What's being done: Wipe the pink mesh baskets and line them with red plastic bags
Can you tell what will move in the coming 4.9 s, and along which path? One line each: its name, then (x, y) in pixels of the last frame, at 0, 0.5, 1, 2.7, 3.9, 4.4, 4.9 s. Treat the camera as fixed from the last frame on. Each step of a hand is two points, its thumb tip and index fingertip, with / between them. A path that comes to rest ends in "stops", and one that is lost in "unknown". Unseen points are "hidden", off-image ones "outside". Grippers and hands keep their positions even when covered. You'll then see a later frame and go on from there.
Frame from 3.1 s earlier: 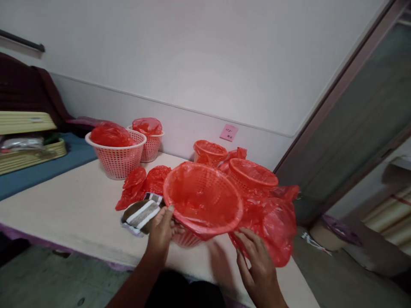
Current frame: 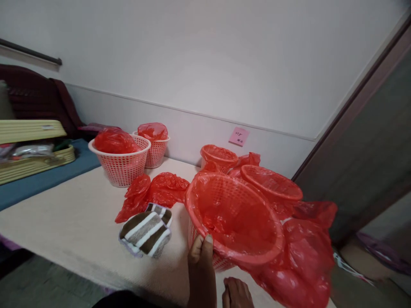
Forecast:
pink mesh basket: (230, 224) (234, 219) (241, 223) (231, 220) stops
red plastic liner bag: (234, 216) (238, 209) (246, 214) (232, 208) stops
brown and white striped cloth: (146, 231) (146, 231) (146, 231) (139, 220) (136, 223) (132, 225) (131, 225)
left hand: (209, 235)/(213, 238) (221, 226)/(224, 231) (233, 231)/(235, 239) (166, 238)/(167, 237) (138, 226)/(141, 227) (137, 225)/(139, 223) (130, 220)/(133, 219)

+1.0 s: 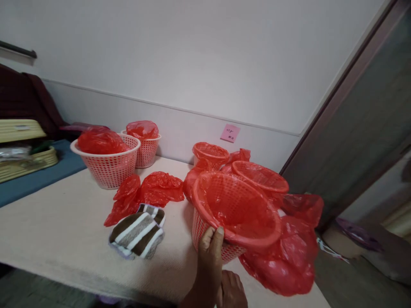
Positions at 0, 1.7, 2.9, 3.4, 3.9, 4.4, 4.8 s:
pink mesh basket: (231, 218) (219, 214) stops
red plastic liner bag: (235, 209) (218, 202) stops
brown and white striped cloth: (137, 233) (125, 221) (121, 224) (114, 228) (114, 226) (111, 228) (113, 231)
left hand: (222, 226)/(225, 233) (158, 239)/(159, 237) (128, 228)/(132, 229) (128, 227)/(130, 225) (120, 222)/(123, 221) (112, 221)/(114, 218) (110, 217)/(111, 215)

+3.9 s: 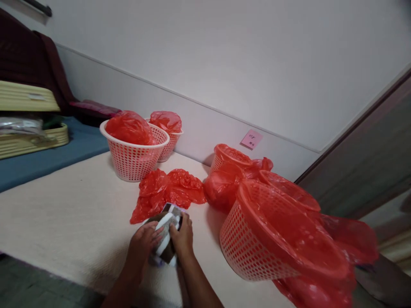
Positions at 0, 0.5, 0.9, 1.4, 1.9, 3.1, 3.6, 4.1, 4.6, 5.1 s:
brown and white striped cloth: (163, 234) (159, 236) (160, 240) (169, 238) (171, 239) (169, 240) (165, 241) (170, 244) (177, 228) (163, 222)
left hand: (154, 225)/(156, 223) (146, 223)/(147, 219) (144, 217)/(143, 215) (156, 219)/(153, 215) (159, 219)/(155, 217) (158, 227)/(154, 219) (154, 227)/(149, 221) (152, 228)/(149, 223) (165, 226)/(157, 222) (150, 221)/(152, 221)
right hand: (174, 226)/(181, 213) (164, 231)/(160, 228) (162, 229)/(161, 230) (178, 214)/(184, 200) (179, 212)/(177, 209) (177, 214)/(180, 202) (167, 240)/(164, 234) (179, 238)/(173, 236) (185, 226)/(181, 221) (148, 256)/(160, 217)

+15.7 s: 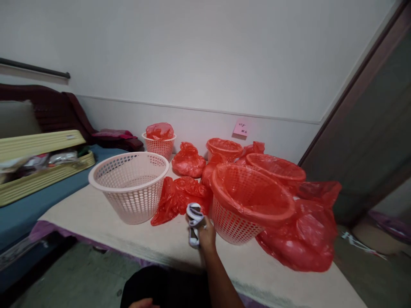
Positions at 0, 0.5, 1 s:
brown and white striped cloth: (195, 222) (199, 250) (154, 270)
right hand: (197, 223)/(196, 218) (209, 249)/(207, 246) (182, 274)/(178, 252)

